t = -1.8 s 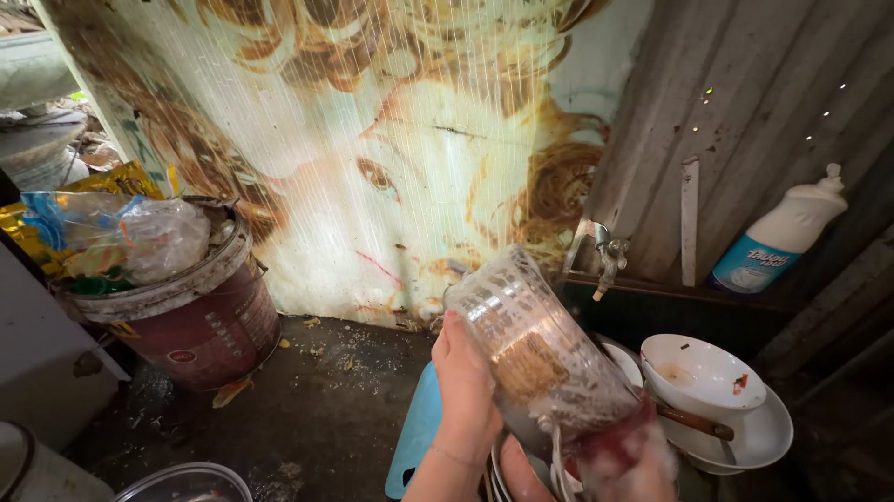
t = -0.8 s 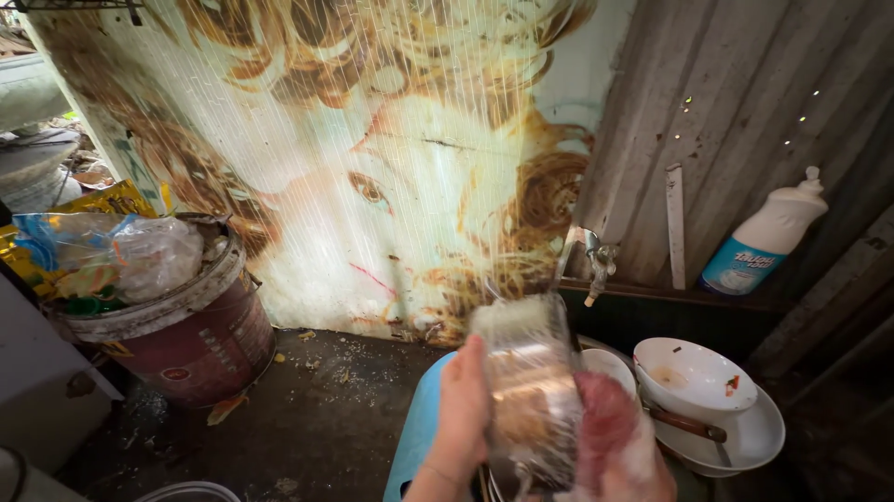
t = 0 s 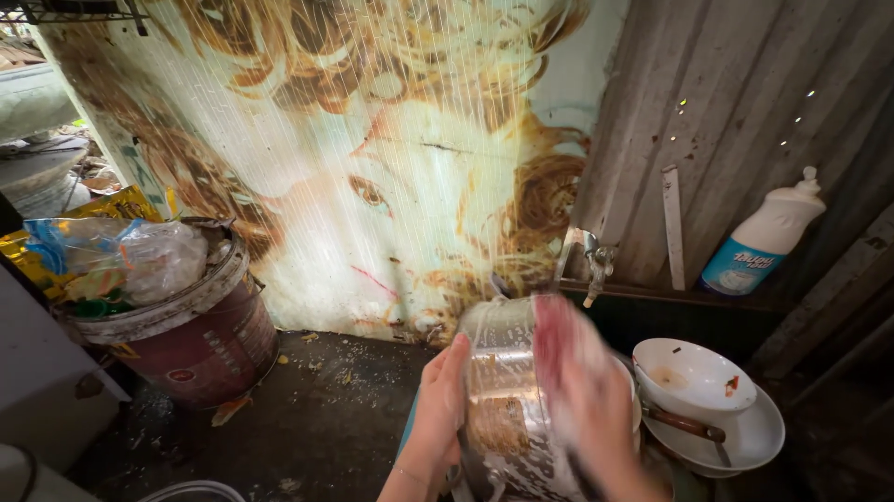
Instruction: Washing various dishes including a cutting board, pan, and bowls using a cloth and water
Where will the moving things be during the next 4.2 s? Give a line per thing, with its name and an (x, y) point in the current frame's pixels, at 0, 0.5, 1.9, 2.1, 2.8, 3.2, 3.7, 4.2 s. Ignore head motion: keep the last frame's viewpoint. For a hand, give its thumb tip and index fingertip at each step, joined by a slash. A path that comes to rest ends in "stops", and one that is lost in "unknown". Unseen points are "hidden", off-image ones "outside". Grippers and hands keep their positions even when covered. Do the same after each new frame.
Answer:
steel pot: (514, 397) (497, 366) hidden outside hidden hidden hidden hidden
red mesh dishcloth: (559, 346) (579, 434) outside outside outside outside outside (569, 314)
left hand: (464, 332)/(481, 337) (451, 300)/(438, 344) unknown
right hand: (561, 356)/(557, 306) (565, 381)/(563, 376) outside outside outside outside outside (565, 276)/(535, 280)

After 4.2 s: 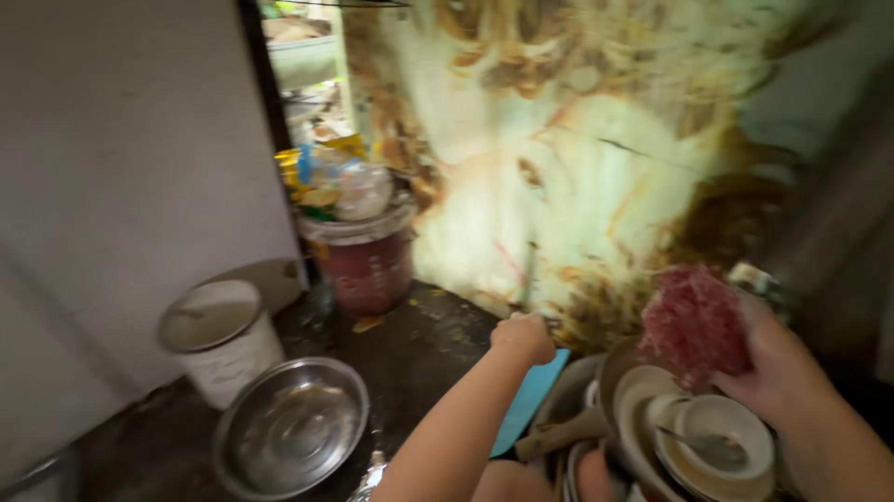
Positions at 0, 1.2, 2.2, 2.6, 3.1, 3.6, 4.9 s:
red mesh dishcloth: (694, 326) (743, 431) (774, 471) (794, 322) (778, 319) (777, 318) outside
blue cutting board: (531, 400) (480, 345) (633, 392) (683, 400) (727, 388) (753, 404) (754, 412)
left hand: (543, 345)/(531, 338) (452, 295)/(440, 318) (535, 322)/(552, 360) (589, 334)/(602, 369) (638, 327)/(647, 360) (658, 330)/(666, 364) (621, 363)/(644, 369)
right hand: (702, 287)/(666, 283) (740, 396)/(721, 401) (743, 420)/(749, 429) (774, 310)/(792, 321) (802, 339)/(771, 299) (782, 339)/(784, 300) outside/(880, 444)

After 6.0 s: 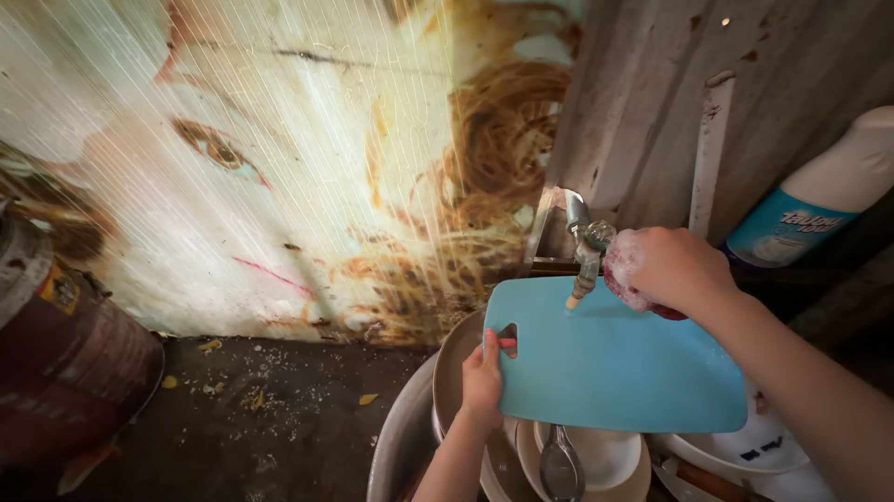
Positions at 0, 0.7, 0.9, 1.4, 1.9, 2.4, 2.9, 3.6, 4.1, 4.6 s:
red mesh dishcloth: (631, 276) (592, 306) (494, 375) (529, 364) (618, 426) outside outside (421, 466) (651, 436) (765, 490)
blue cutting board: (615, 356) (455, 366) (436, 426) outside outside outside outside outside outside (485, 462)
left hand: (489, 330)/(515, 348) (349, 335)/(372, 372) (328, 387)/(360, 435) outside outside outside outside outside outside (248, 481)/(298, 488)
right hand: (636, 264)/(621, 275) (592, 292)/(592, 274) (487, 351)/(486, 345) (507, 343)/(509, 321) (606, 409)/(599, 383) outside outside (403, 471)/(410, 429) (647, 377)/(671, 346) (723, 472)/(736, 422)

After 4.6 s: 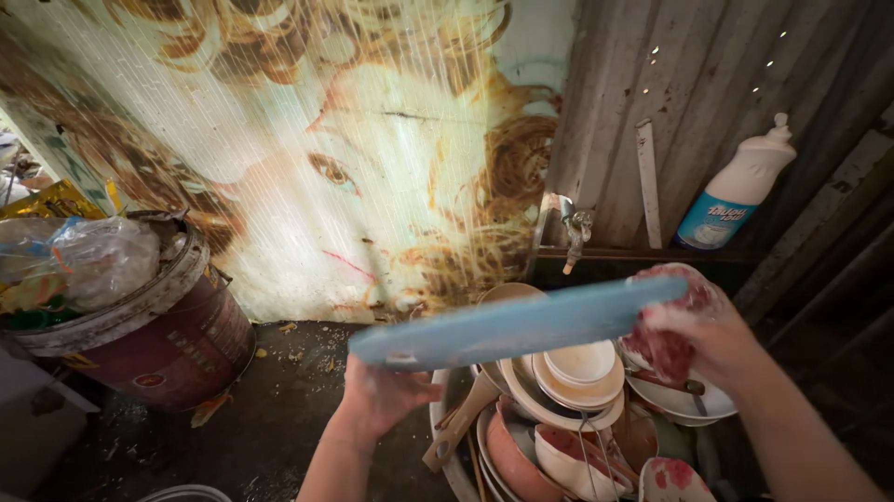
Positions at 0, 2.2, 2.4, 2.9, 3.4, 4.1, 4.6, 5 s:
red mesh dishcloth: (665, 328) (466, 421) (596, 364) (479, 339) (622, 392) (627, 360) (533, 394) (521, 294)
blue cutting board: (517, 323) (505, 347) (502, 356) (559, 389) (505, 358) (543, 375) (468, 355) (388, 323)
left hand: (390, 334)/(411, 347) (429, 362)/(428, 387) (431, 353)/(433, 369) (466, 385)/(468, 400) (418, 354)/(427, 398) (475, 350)/(491, 366) (409, 354)/(435, 366) (319, 342)/(360, 344)
right hand: (644, 322)/(650, 297) (434, 387)/(418, 375) (589, 373)/(581, 372) (493, 375)/(498, 392) (620, 342)/(617, 352) (610, 338)/(603, 317) (526, 416)/(506, 399) (530, 281)/(524, 259)

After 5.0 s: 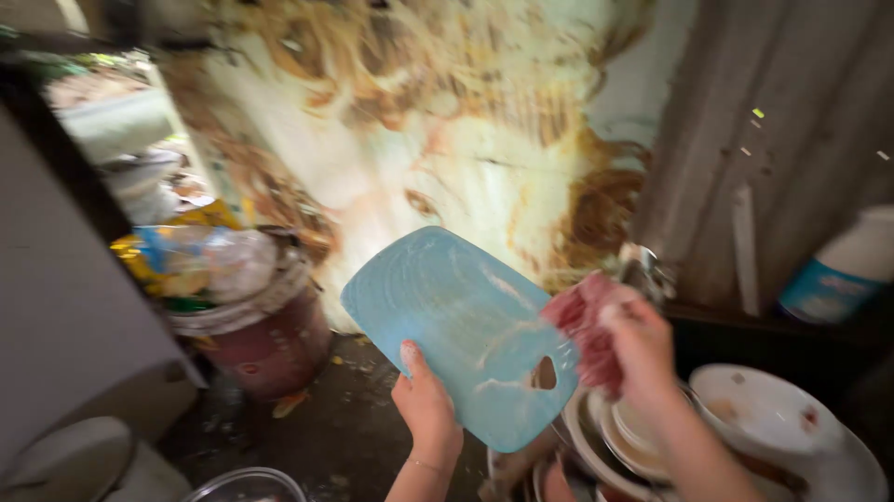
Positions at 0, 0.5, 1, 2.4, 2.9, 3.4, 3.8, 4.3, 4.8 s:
red mesh dishcloth: (590, 329) (471, 258) (197, 436) outside outside (359, 408) (709, 337) (756, 401) (744, 406)
blue cutting board: (461, 337) (171, 340) outside outside hidden hidden hidden hidden hidden
left hand: (404, 344)/(436, 353) (4, 421)/(106, 398) unknown
right hand: (600, 318)/(596, 296) (477, 230)/(472, 216) (112, 432)/(110, 476) outside outside (381, 378)/(355, 373) (744, 314)/(709, 306) (790, 388)/(761, 380) (772, 384)/(749, 378)

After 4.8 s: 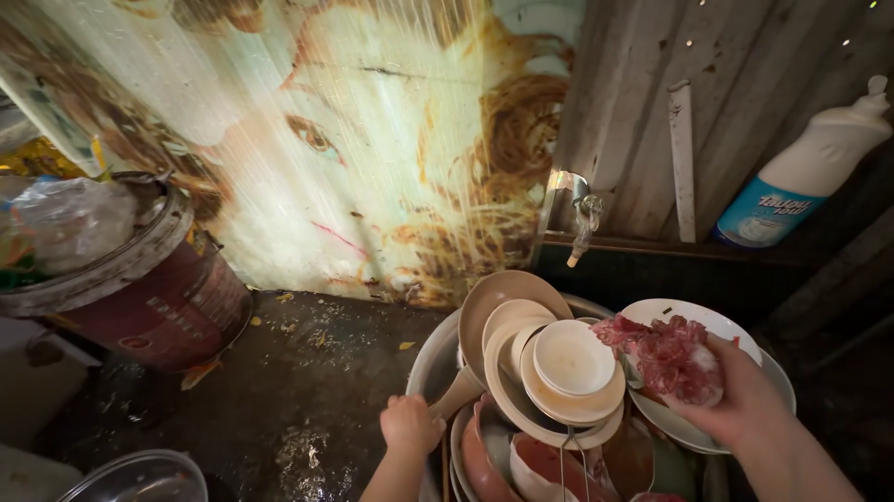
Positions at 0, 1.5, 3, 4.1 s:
red mesh dishcloth: (664, 357) (630, 340) (608, 348) (616, 345)
beige frying pan: (506, 307) (503, 300) (548, 294) (488, 328)
left hand: (436, 420)/(417, 407) (424, 330)/(407, 328) (474, 281)/(468, 289) (373, 438)/(342, 461)
right hand: (694, 332)/(673, 324) (643, 316)/(630, 310) (614, 313)/(610, 321) (639, 296)/(607, 300)

